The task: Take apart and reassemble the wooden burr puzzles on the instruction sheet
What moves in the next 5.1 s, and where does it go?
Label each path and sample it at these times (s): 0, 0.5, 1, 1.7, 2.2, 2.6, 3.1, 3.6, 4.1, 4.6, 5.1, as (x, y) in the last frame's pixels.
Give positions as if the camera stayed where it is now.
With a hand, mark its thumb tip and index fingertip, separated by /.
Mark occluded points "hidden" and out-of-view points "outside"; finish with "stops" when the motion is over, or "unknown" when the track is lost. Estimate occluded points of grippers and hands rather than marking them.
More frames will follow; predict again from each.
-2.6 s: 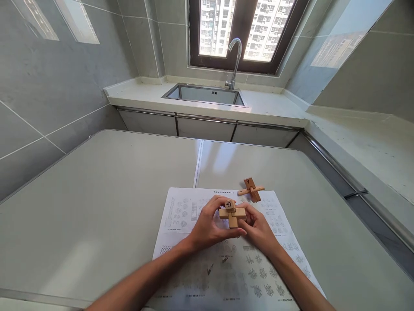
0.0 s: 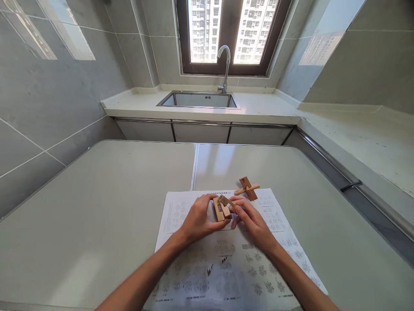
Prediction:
light wooden burr puzzle: (223, 208) (221, 207) (221, 207) (212, 208) (192, 192) (186, 192) (180, 194) (174, 196) stops
left hand: (228, 221)/(220, 201) (225, 219)/(218, 199) (225, 220)/(219, 199) (220, 213)/(220, 198) (196, 192)/(194, 189) (192, 189)/(187, 190) (188, 191)/(193, 181) (219, 221)/(224, 224) stops
right hand: (238, 207)/(231, 213) (234, 208)/(237, 212) (230, 211)/(231, 211) stops

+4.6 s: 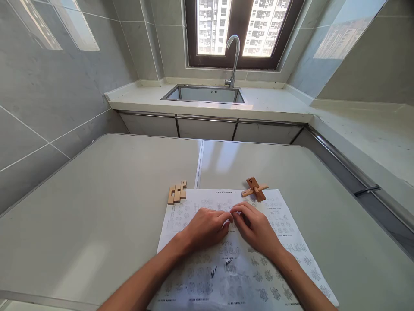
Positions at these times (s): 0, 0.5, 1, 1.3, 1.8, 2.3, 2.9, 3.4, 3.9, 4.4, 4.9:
dark wooden burr puzzle: (256, 189) (256, 189) (256, 189) (256, 189) (256, 189) (256, 189) (255, 189) (239, 196) (231, 198) stops
left hand: (223, 222)/(229, 224) (222, 222)/(228, 225) (222, 222)/(228, 225) (223, 222)/(229, 224) (223, 222)/(229, 224) (223, 222)/(229, 224) (225, 223)/(230, 224) (221, 202)/(221, 194) (225, 207)/(223, 209) (225, 210)/(220, 217) (225, 211)/(221, 219)
right hand: (237, 214)/(232, 218) (237, 214)/(232, 218) (237, 214)/(232, 218) (236, 214)/(232, 218) (236, 214)/(232, 218) (236, 211)/(233, 215) (258, 196)/(255, 198) (244, 206)/(247, 220) (241, 206)/(243, 222) (240, 205)/(247, 220) (246, 201)/(250, 216)

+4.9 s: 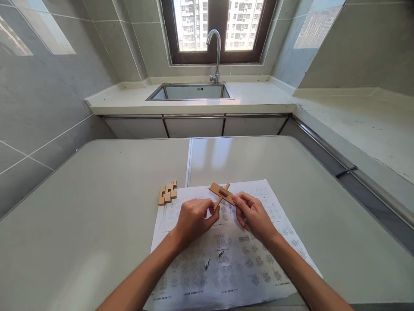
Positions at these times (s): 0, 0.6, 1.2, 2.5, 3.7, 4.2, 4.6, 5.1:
dark wooden burr puzzle: (223, 194) (225, 185) (207, 184) (207, 207) (212, 212) (212, 210) (211, 214) (203, 217)
left hand: (214, 207)/(211, 215) (212, 200)/(208, 206) (200, 188)/(194, 199) (207, 219)/(194, 231) (208, 209)/(190, 229) (196, 199)/(189, 203) (171, 214)/(177, 188) (175, 209)/(176, 186)
right hand: (234, 196)/(239, 209) (245, 189)/(246, 205) (224, 210)/(232, 221) (215, 219)/(203, 205) (230, 199)/(221, 197) (223, 208)/(215, 201) (222, 224)/(210, 202) (209, 234)/(192, 213)

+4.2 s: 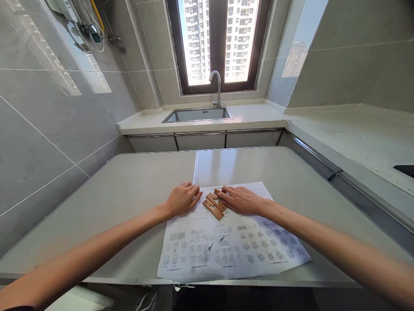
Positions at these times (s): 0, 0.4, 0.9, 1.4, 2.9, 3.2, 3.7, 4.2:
light wooden burr puzzle: (179, 192) (179, 192) (180, 193) (175, 202) (170, 204) stops
dark wooden burr puzzle: (215, 205) (214, 206) (207, 209) (189, 205) (188, 198) stops
left hand: (201, 193)/(196, 198) (181, 206)/(186, 185) (185, 202)/(186, 184) (180, 208)/(180, 193) (166, 195)/(165, 189) (164, 192)/(165, 191) stops
right hand: (224, 201)/(217, 197) (223, 213)/(213, 196) (212, 221)/(198, 204) (192, 215)/(184, 201) (219, 205)/(213, 195) (222, 201)/(217, 198) (234, 200)/(231, 206) (233, 199)/(230, 205)

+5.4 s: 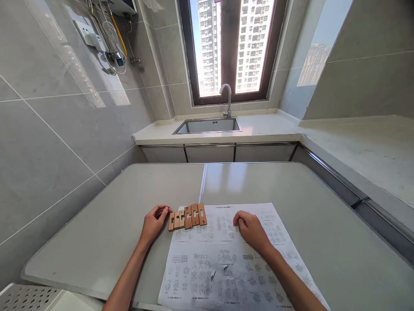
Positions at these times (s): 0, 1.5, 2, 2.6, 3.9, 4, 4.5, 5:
light wooden burr puzzle: (177, 220) (228, 221) (232, 214) (236, 209) (234, 206) (232, 206) (232, 205) (227, 208)
left hand: (170, 207)/(170, 209) (239, 236)/(234, 210) (236, 224)/(231, 203) (215, 200)/(225, 200) (225, 209)/(226, 206) (225, 208)/(228, 204) (226, 209)/(227, 201) (225, 207)/(219, 194)
right hand: (242, 221)/(237, 227) (240, 205)/(225, 211) (234, 209)/(228, 205) (238, 204)/(234, 204) (234, 209)/(236, 207) (234, 210)/(234, 208) (237, 208)/(235, 201) (235, 218)/(231, 211)

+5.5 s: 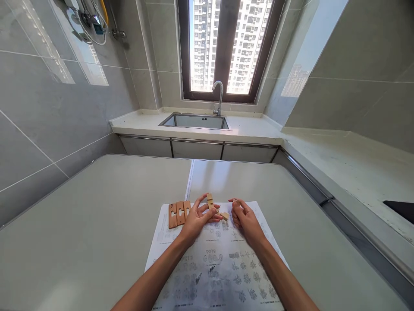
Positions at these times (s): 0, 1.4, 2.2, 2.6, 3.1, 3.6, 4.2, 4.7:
light wooden burr puzzle: (212, 206) (220, 212) (220, 212) (211, 201) (212, 203) (217, 210) (217, 211) (217, 214)
left hand: (216, 207)/(208, 194) (227, 222)/(220, 204) (228, 226)/(222, 205) (215, 206)/(208, 197) (221, 214)/(211, 197) (222, 221)/(216, 202) (222, 221)/(219, 204) (225, 225)/(219, 207)
right hand: (234, 201)/(229, 204) (228, 207)/(229, 212) (226, 208)/(226, 210) (224, 210)/(227, 209) (224, 212)/(222, 208) (224, 214)/(223, 211) stops

